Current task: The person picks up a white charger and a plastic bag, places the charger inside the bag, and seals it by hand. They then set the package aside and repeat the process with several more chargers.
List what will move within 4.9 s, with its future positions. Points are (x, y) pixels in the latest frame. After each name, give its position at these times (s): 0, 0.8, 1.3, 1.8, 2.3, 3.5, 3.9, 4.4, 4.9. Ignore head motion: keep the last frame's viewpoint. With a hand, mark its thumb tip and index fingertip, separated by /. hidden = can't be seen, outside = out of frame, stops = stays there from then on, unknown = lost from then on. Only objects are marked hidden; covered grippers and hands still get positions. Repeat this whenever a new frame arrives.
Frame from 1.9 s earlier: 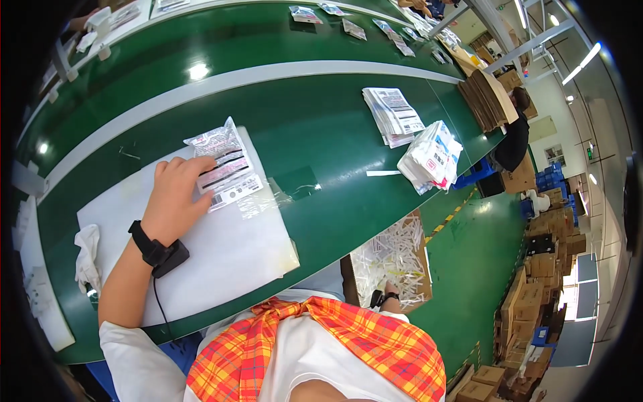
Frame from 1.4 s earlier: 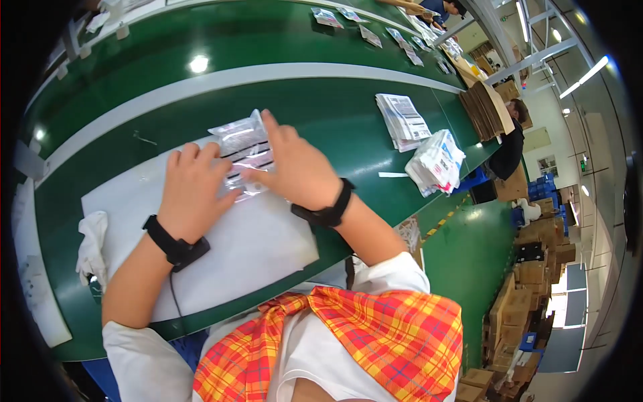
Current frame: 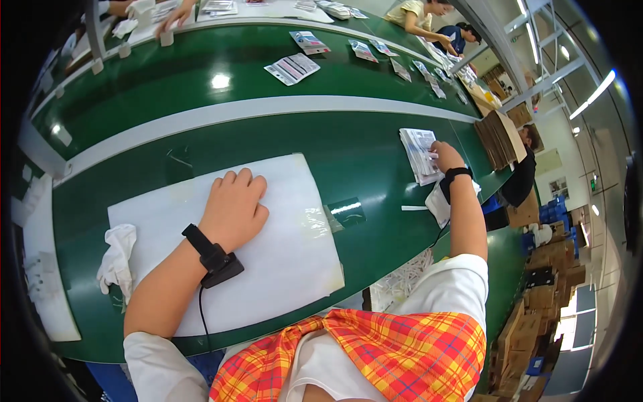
printed plastic charger bag: (422, 151) (264, 191) (262, 194) (298, 191) hidden (267, 182) (256, 175) (254, 179) (253, 181)
white USB charger: (62, 135) (62, 135) (62, 135) (62, 135) (87, 124) (277, 237) (287, 203) (276, 210) (280, 209)
left hand: (254, 205)/(256, 195) (267, 179)/(263, 176) (278, 209)/(284, 177) (295, 209)/(299, 177) (316, 196)/(318, 178) (282, 193)/(278, 170) (294, 205)/(279, 163) (269, 201)/(267, 182) (268, 200)/(268, 179)
right hand: (434, 157)/(432, 152) (271, 219)/(263, 209) (310, 254)/(284, 233) (96, 121)/(93, 119) (92, 122)/(87, 107) (298, 218)/(279, 187) (292, 211)/(284, 177) (300, 214)/(287, 183) (301, 215)/(288, 183)

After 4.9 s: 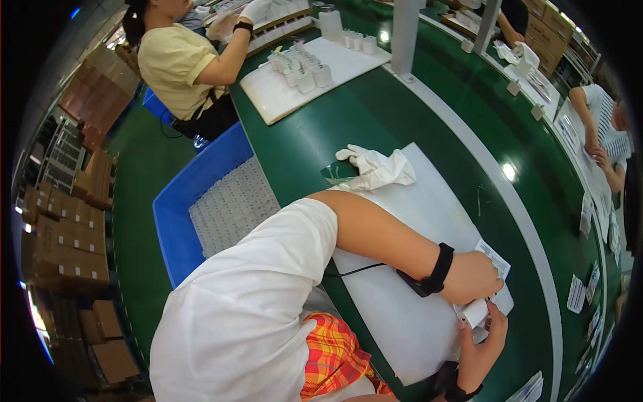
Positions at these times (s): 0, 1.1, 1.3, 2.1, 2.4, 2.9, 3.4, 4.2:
printed plastic charger bag: (487, 279) (494, 303) (511, 309) (516, 298) (477, 323) (467, 327) (444, 308) (447, 303)
left hand: (470, 296)/(485, 287) (482, 304)/(513, 286) (490, 311)/(516, 291) (500, 291)/(498, 289) (433, 330)/(433, 323) (435, 328)/(445, 327) stops
right hand: (464, 329)/(489, 307) (487, 320)/(500, 315) (511, 330)/(521, 322) (512, 320)/(509, 314) (435, 368)/(449, 340) (424, 342)/(429, 337) outside outside

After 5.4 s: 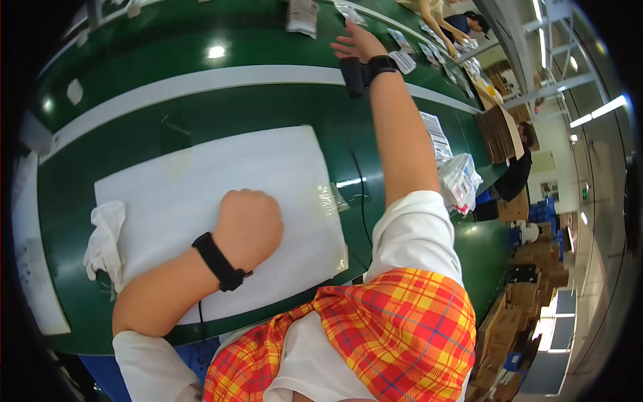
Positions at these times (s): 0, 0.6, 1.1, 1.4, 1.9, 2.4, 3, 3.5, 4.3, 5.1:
printed plastic charger bag: (434, 136) (438, 131) (278, 155) (280, 169) (282, 178) (297, 143) (268, 159) (265, 146) (260, 149) (290, 142)
white USB charger: (74, 91) (74, 91) (74, 91) (74, 91) (74, 91) (74, 91) (239, 49) (288, 194) (278, 167) (290, 174)
printed plastic charger bag: hidden hidden (263, 122) (253, 129) (244, 125) stops
left hand: (268, 220)/(261, 224) (264, 211)/(249, 212) (248, 152)/(262, 141) (258, 151)/(268, 136) (278, 202)/(294, 162) (312, 187)/(314, 163) (272, 179)/(273, 170) (268, 174)/(269, 142) (255, 168)/(271, 136) (265, 146)/(265, 116)
right hand: (347, 26)/(344, 29) (437, 129)/(435, 127) (261, 184)/(258, 177) (269, 194)/(261, 179) (329, 271)/(300, 226) (99, 80)/(129, 39) (289, 62)/(286, 32) (293, 200)/(297, 162) (285, 164)/(286, 153) (323, 142)/(314, 125)

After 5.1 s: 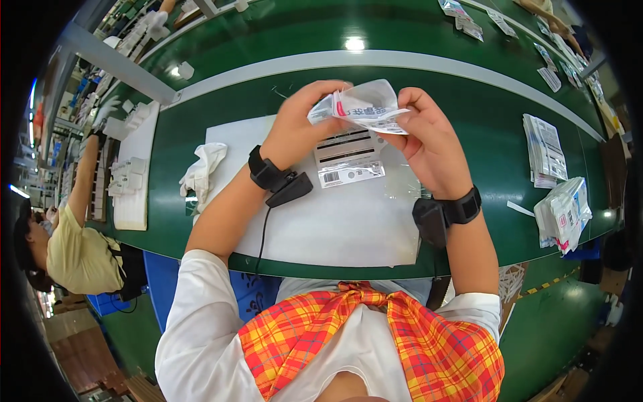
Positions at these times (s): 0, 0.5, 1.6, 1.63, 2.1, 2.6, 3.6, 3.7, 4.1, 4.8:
printed plastic charger bag: (360, 109) (372, 107) (386, 135) (386, 136) (384, 136) (368, 133) (382, 140) (385, 141) (411, 19) (422, 22)
printed plastic charger bag: (348, 159) (348, 159) (348, 159) (348, 159) (348, 159) (348, 159) (348, 159) (348, 159) (341, 133) (347, 134)
left hand: (345, 114)/(348, 89) (352, 98)/(358, 110) (363, 162)/(374, 146) (362, 161)/(374, 146) (358, 160)/(370, 147) (356, 158)/(362, 143) (366, 169)/(367, 141) (367, 164)/(370, 139) (352, 138)/(366, 121) (346, 129)/(364, 116)
right hand: (397, 114)/(392, 99) (395, 109)/(388, 120) (379, 175)/(377, 169) (379, 175)/(376, 170) (417, 180)/(418, 177) (480, 318)/(488, 317) (425, 135)/(436, 111) (409, 128)/(414, 96) (425, 25)/(432, 30) (366, 161)/(360, 155)

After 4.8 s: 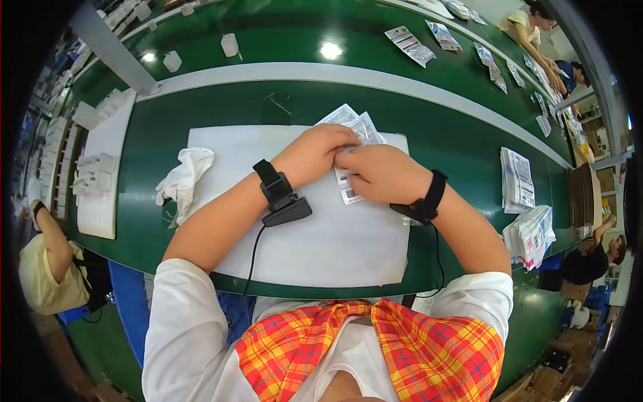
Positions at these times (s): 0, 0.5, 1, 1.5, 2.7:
printed plastic charger bag: (354, 161) (359, 162) (356, 163) (352, 158) (384, 135)
white USB charger: (229, 44) (229, 44) (229, 44) (251, 31) hidden
left hand: (341, 149)/(360, 138) (353, 185)/(370, 152) (367, 172)/(374, 158) (374, 170)/(385, 148) (338, 136)/(357, 110)
right hand: (359, 184)/(352, 177) (378, 264)/(370, 223) (274, 58)/(282, 31) (306, 22)/(301, 25) (383, 145)/(390, 134)

